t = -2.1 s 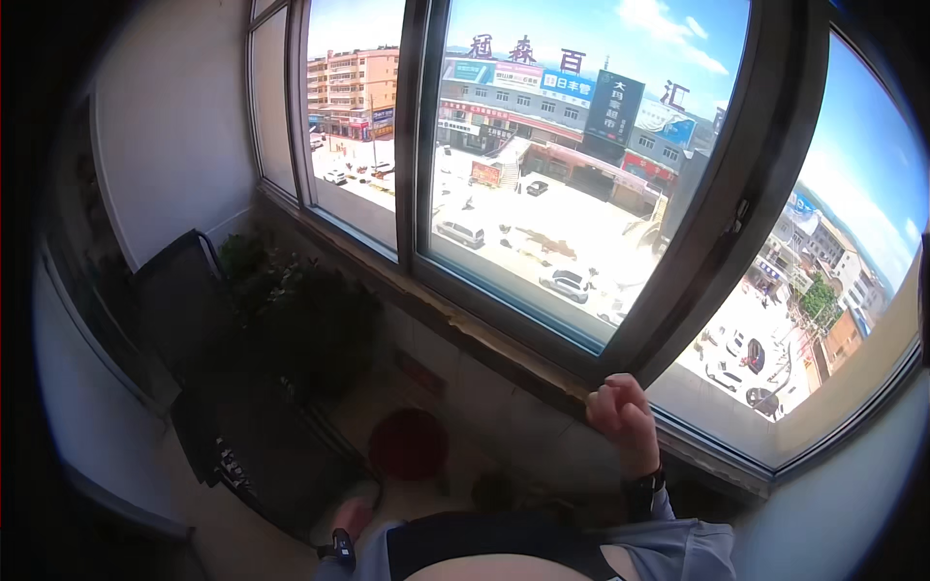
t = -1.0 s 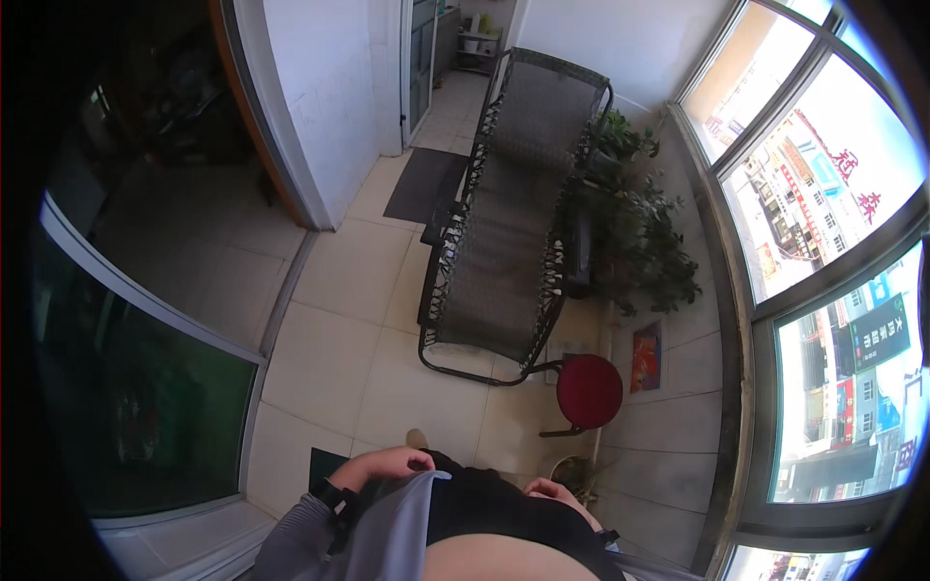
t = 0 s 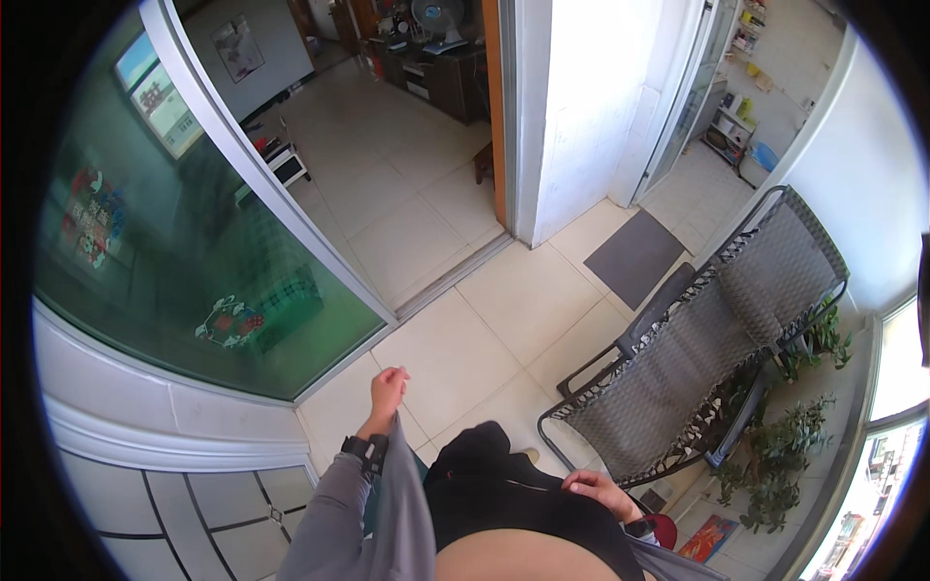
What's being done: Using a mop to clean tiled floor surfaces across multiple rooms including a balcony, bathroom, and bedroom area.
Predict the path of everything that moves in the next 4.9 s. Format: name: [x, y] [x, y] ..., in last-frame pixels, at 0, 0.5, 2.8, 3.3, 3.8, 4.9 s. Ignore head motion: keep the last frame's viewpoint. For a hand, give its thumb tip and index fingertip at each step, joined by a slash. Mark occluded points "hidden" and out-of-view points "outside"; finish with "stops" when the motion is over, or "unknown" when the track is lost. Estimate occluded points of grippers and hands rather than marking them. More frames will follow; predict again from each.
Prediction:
left hand: [403, 369]/[408, 380] [451, 339]/[453, 345] unknown
right hand: [571, 485]/[565, 487] [574, 367]/[568, 366] unknown

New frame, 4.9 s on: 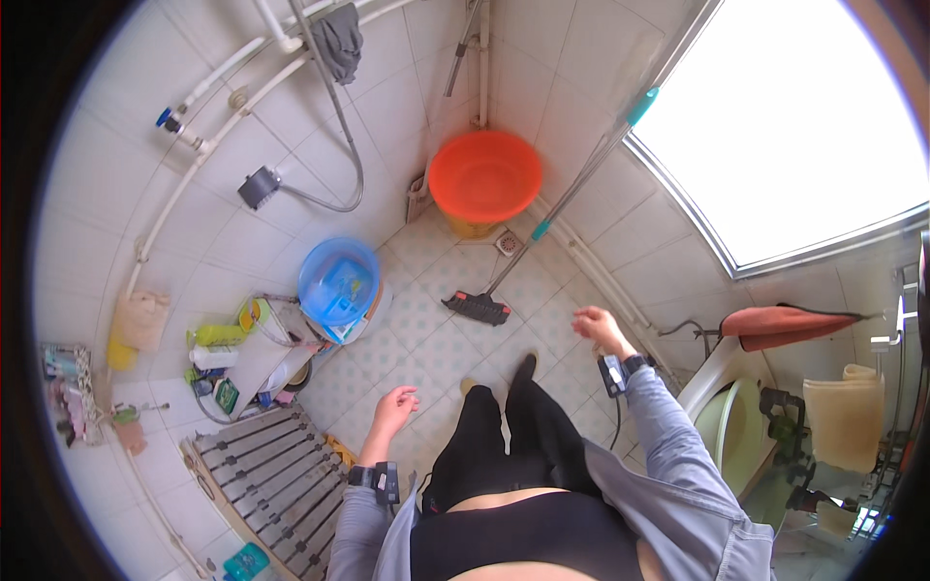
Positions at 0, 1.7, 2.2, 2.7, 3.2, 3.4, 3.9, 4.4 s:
mop with red-black head and metal handle: [541, 231] [464, 373] [454, 407] [502, 398] [520, 425] [512, 448] [484, 455] [507, 463]
left hand: [413, 401]/[415, 393] [428, 529]/[414, 500] [405, 562]/[395, 539] [366, 529]/[374, 490] [344, 437]/[395, 419] [335, 409]/[383, 396] [312, 314]/[324, 300] [336, 295]/[351, 283]
right hand: [581, 319]/[574, 314] [455, 412]/[462, 409] [424, 453]/[428, 459] [479, 403]/[478, 409] [509, 409]/[504, 420] [511, 432]/[503, 445] [520, 473]/[513, 475] [563, 512]/[549, 519]

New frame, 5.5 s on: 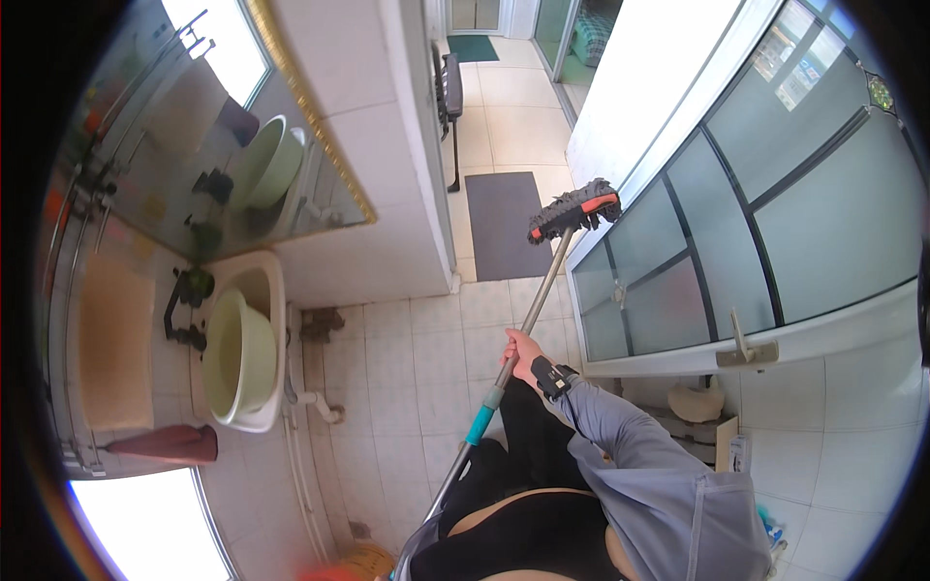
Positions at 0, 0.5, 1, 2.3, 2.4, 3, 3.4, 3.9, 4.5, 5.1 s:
mop with red-black head and metal handle: [507, 369] [526, 232] [524, 145] [501, 49] [500, 50] [491, 23] [484, 16] [456, 15] [439, 10] [421, 14]
left hand: [409, 567]/[399, 557] [455, 435]/[444, 423] [473, 292]/[464, 285] [506, 49]/[507, 55] [505, 48]/[506, 53] [498, 21]/[496, 26] [498, 12]/[493, 17] [467, 9]/[464, 15] [456, 0]/[452, 6] [442, 2]/[437, 9]
right hand: [507, 328]/[516, 339] [521, 205]/[527, 212] [519, 118]/[525, 123] [498, 50]/[498, 54] [499, 45]/[499, 52] [500, 5]/[497, 6] outside outside outside/[411, 1] [377, 0]/[378, 1]

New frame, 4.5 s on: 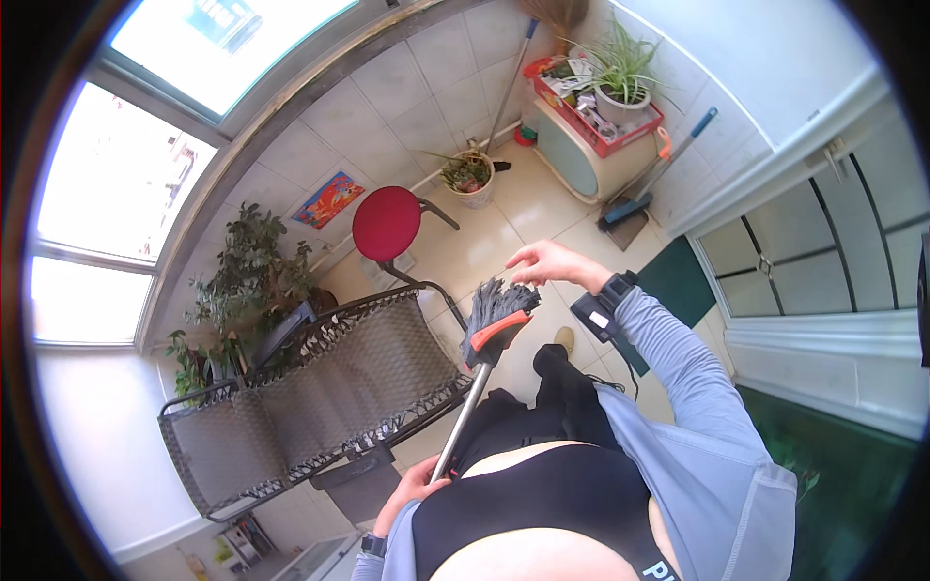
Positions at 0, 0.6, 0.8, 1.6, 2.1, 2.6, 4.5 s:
mop with red-black head and metal handle: [468, 410] [455, 358] [433, 338] [439, 289] [455, 278] stops
left hand: [450, 481]/[454, 462] [457, 434]/[456, 415] [435, 414]/[435, 394] [465, 340]/[461, 334] [504, 308]/[494, 310] [507, 305]/[496, 308] [507, 314]/[496, 316]
right hand: [517, 273]/[515, 271] [498, 137]/[501, 141] [469, 141]/[474, 143] [443, 122]/[445, 122] [447, 119]/[447, 122] [450, 124]/[451, 125] [455, 130]/[444, 123]

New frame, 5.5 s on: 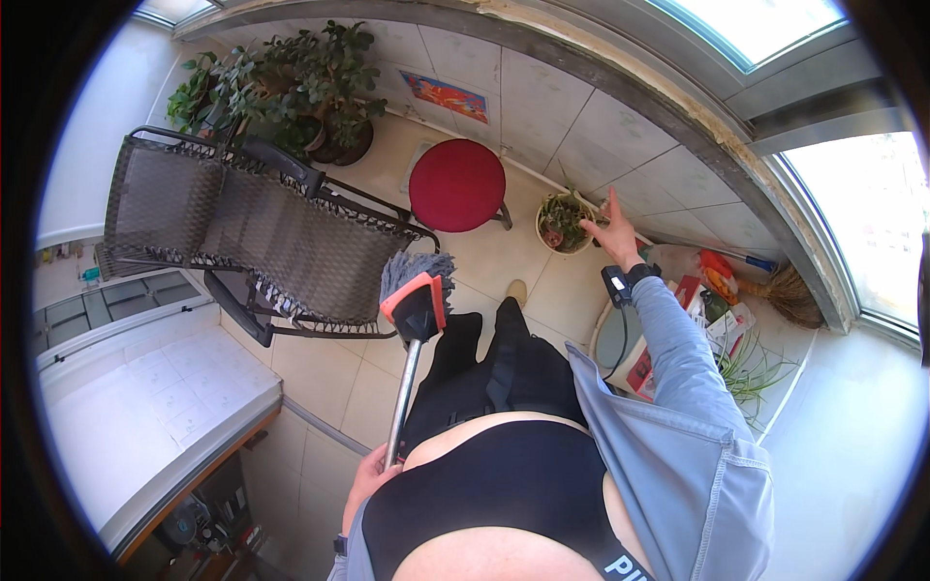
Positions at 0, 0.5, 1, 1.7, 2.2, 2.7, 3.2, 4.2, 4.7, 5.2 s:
mop with red-black head and metal handle: [405, 385] [405, 384] [406, 386] [405, 388] [405, 395] [410, 405] [404, 407] [377, 432] [366, 470] [325, 464]
left hand: [402, 466]/[401, 445] [402, 467]/[401, 445] [403, 468]/[401, 446] [402, 467]/[402, 446] [406, 477]/[402, 457] [414, 489]/[410, 469] [413, 488]/[409, 470] [395, 502]/[393, 481] [374, 484]/[374, 474] [327, 472]/[323, 471]
right hand: [590, 222]/[611, 190] [597, 228]/[611, 206] [595, 230]/[608, 205] [625, 205]/[614, 205] [549, 280]/[544, 270] [486, 262]/[479, 241] [556, 219]/[552, 222] [451, 357]/[444, 340] [351, 459]/[355, 456] [316, 455]/[318, 458]

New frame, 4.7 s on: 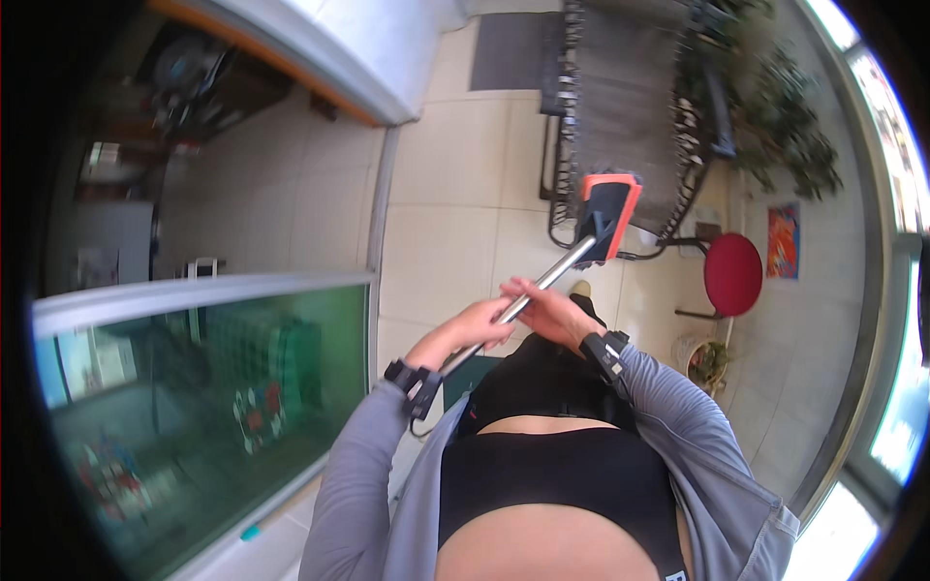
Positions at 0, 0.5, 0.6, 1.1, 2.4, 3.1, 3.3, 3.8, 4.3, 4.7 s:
mop with red-black head and metal handle: [516, 306] [453, 234] [444, 231] [393, 205] [271, 170] [236, 204] [232, 210] [229, 211] [227, 232] [231, 256]
left hand: [510, 328]/[517, 319] [449, 242]/[441, 235] [443, 236]/[433, 229] [396, 215]/[399, 216] [267, 167]/[275, 177] [235, 199]/[241, 206] [227, 201]/[233, 208] [213, 186]/[223, 194] [212, 196]/[224, 205] [217, 209]/[227, 214]
right hand: [526, 283]/[515, 282] [453, 214]/[446, 218] [442, 211]/[435, 215] [393, 185]/[392, 188] [272, 172]/[274, 174] [237, 206]/[240, 208] [235, 215]/[238, 216] [240, 221]/[243, 221] [241, 239]/[243, 238] [254, 233]/[254, 230]

